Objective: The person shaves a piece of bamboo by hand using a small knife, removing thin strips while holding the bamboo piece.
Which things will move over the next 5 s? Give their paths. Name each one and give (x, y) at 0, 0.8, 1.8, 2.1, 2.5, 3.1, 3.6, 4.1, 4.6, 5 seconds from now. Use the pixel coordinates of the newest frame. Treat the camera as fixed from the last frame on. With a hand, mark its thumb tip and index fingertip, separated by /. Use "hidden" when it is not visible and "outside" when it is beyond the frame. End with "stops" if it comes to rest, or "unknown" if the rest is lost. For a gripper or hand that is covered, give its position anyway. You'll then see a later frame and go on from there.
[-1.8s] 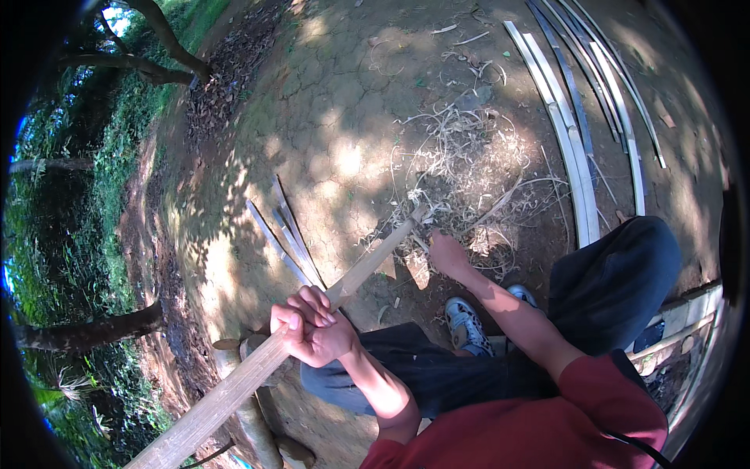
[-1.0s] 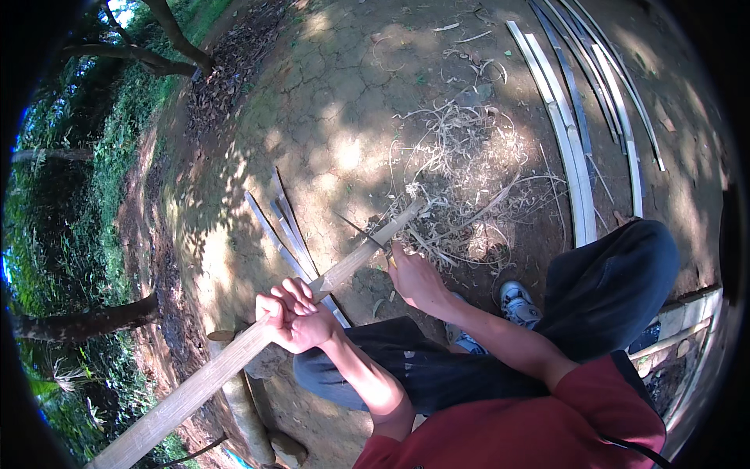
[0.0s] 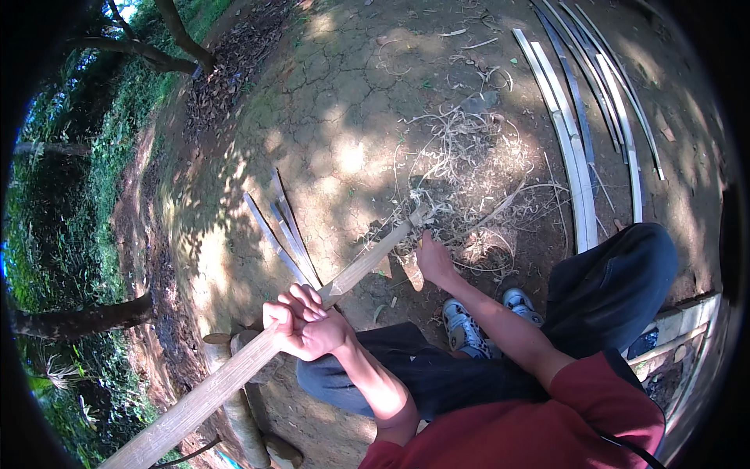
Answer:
long flat bamboo strip: (300, 317) (296, 315) (272, 282) (240, 259) (187, 256) (178, 342) (289, 309) (299, 302) (297, 290) (304, 294)
small knife with yellow handle: (416, 230) (427, 228) (520, 114) (523, 81) (509, 89) (524, 107) (541, 162) (527, 166) (629, 114) (676, 184)
left hand: (276, 319)/(294, 325) (263, 317)/(283, 323) (237, 287)/(250, 285) (198, 271)/(204, 250) (140, 279)/(143, 265) (173, 360)/(170, 356) (310, 337)/(312, 331) (347, 350)/(348, 351) (363, 352)/(360, 353) (365, 357)/(361, 357)
right hand: (424, 246)/(431, 239) (431, 239)/(436, 233) (483, 132)/(485, 143) (512, 102)/(526, 100) (516, 110)/(517, 109) (524, 132)/(527, 134) (540, 184)/(547, 187) (533, 188)/(540, 190) (632, 137)/(633, 141) (671, 199)/(669, 205)

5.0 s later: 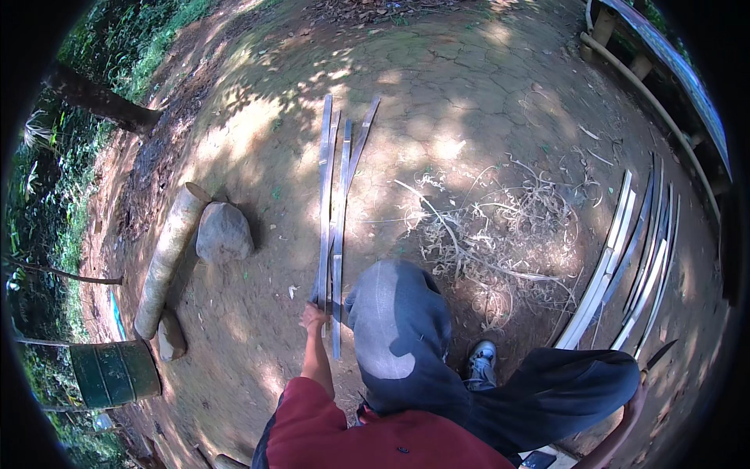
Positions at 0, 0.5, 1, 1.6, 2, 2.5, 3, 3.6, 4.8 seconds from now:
long flat bamboo strip: (325, 213) (341, 180) stops
long flat bamboo strip: (634, 240) (634, 240) (634, 240) (634, 240) (634, 240) (634, 245) (636, 247) (642, 200) (486, 25)
small knife with yellow handle: (650, 363) hidden hidden (598, 350) (606, 297) (607, 283) (614, 282) (613, 279) (535, 300)
left hand: (319, 306)/(314, 304) (292, 277)/(288, 283) (270, 184)/(258, 184) (350, 194)/(338, 204) (329, 203)/(318, 211) (322, 209)/(313, 217) (344, 201)/(333, 209) (406, 180)/(395, 184) outside
right hand: (640, 370)/(635, 374) (584, 388)/(583, 388) (569, 372)/(571, 373) (594, 348)/(593, 351) (601, 300)/(604, 306) (606, 297)/(611, 295) (604, 294)/(610, 299) (605, 280)/(609, 279) (533, 310)/(536, 289)

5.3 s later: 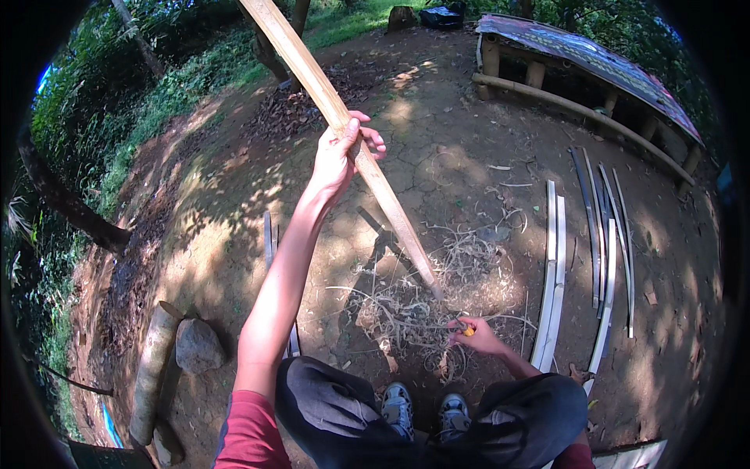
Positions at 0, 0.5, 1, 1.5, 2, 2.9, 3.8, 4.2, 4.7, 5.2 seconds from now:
long flat bamboo strip: (346, 131) (351, 150) (352, 160) (314, 200) (314, 252) (357, 129) (413, 129) (489, 163) (416, 251) (297, 210)
small knife with yellow handle: (461, 329) (515, 250) (492, 214) (466, 261) (410, 289) (450, 219) (459, 194) (538, 167) (539, 248) (451, 280)
left hand: (353, 120)/(366, 119) (361, 148)/(371, 152) (360, 151)/(377, 152) (231, 116)/(255, 130) (133, 219)/(222, 211) outside/(350, 45) (269, 56)/(342, 59) (406, 296)/(438, 316) (333, 245)/(345, 237) (280, 194)/(291, 223)
right hand: (453, 338)/(450, 326) (513, 272)/(507, 265) (487, 240)/(483, 248) (460, 281)/(461, 286) (411, 309)/(415, 304) (389, 229)/(400, 237) (412, 204)/(421, 203) (486, 162)/(490, 181) (505, 234)/(506, 244) (446, 289)/(437, 296)

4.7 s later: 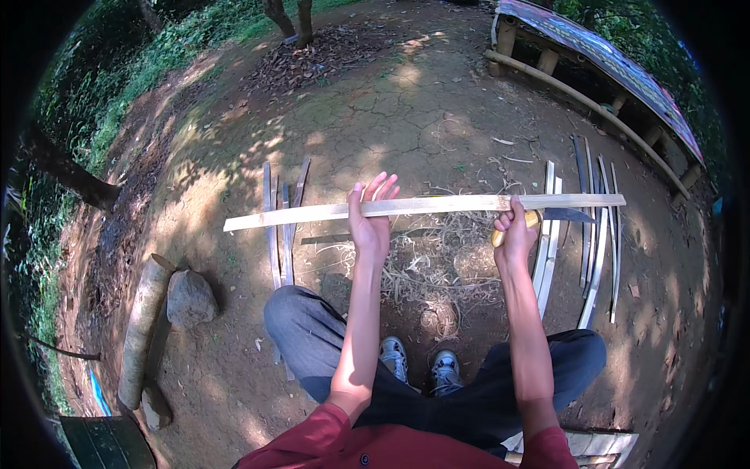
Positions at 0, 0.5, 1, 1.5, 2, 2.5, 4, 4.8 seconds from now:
long flat bamboo strip: (428, 205) (315, 155) (338, 183) (374, 219) (378, 220) (390, 225) (391, 220) (396, 226)
small knife with yellow handle: (544, 216) (459, 236) (441, 258) (413, 250) (408, 257) (415, 255) (424, 248) (440, 245)
left hand: (355, 190)/(366, 184) (317, 132)/(324, 162) (331, 149)/(333, 181) (334, 183)/(338, 215) (337, 182)/(339, 212) (352, 190)/(354, 220) (359, 197)/(357, 218) (366, 205)/(358, 222)
right hand: (515, 199)/(514, 208) (454, 245)/(444, 251) (439, 278)/(440, 277) (414, 276)/(421, 275) (413, 281)/(421, 276) (416, 279)/(425, 274) (422, 275)/(431, 269) (434, 266)/(442, 265)

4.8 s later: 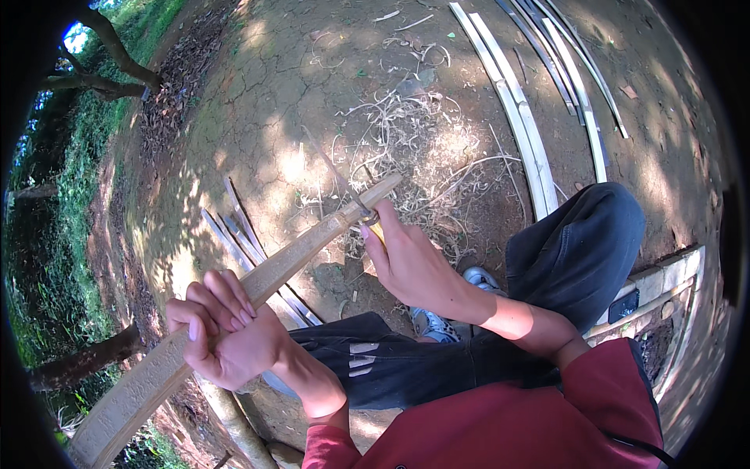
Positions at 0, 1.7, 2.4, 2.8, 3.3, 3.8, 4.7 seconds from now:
long flat bamboo strip: (248, 291) (261, 293) (265, 298) (267, 299) (271, 303) (275, 305) (292, 314)
small knife with yellow handle: (361, 205) (362, 227) (361, 223) (374, 217) (365, 227) stops
left hand: (189, 326)/(207, 333) (221, 334)/(219, 337) (235, 344)/(224, 342) (240, 345)/(225, 345) (246, 349)/(229, 347) (253, 347)/(234, 345) (276, 362)/(257, 364)
right hand: (369, 238)/(381, 224) (373, 245)/(382, 230) (368, 254)/(377, 234) (376, 238)/(386, 223) (377, 248)/(386, 232) (377, 247)/(385, 233) (378, 258)/(386, 240)

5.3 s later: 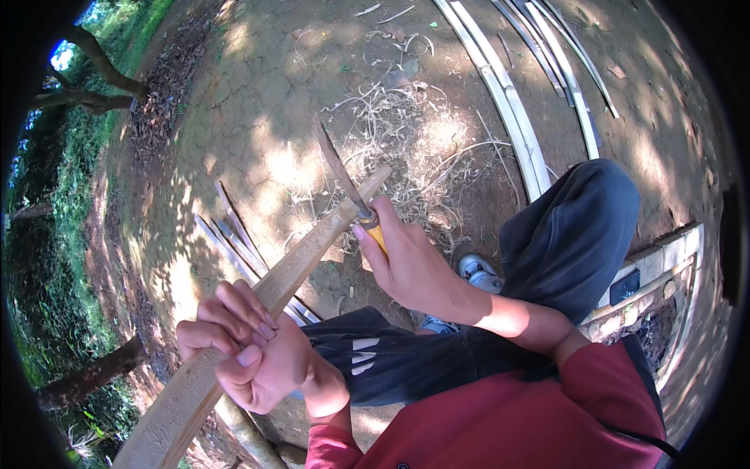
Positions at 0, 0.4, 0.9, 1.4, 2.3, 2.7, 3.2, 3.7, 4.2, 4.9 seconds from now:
small knife with yellow handle: (361, 206) (369, 196) (360, 217) (356, 216) (353, 219) (363, 203) (353, 220) (358, 201) (362, 215) (363, 213)
left hand: (249, 352)/(230, 353) (247, 350)/(223, 348) (243, 351)/(222, 349) (236, 346)/(218, 342) (261, 352)/(234, 352) (257, 353)/(231, 352) (269, 352)/(239, 353) (249, 352)/(224, 349) (259, 351)/(232, 351) (260, 350)/(232, 346)

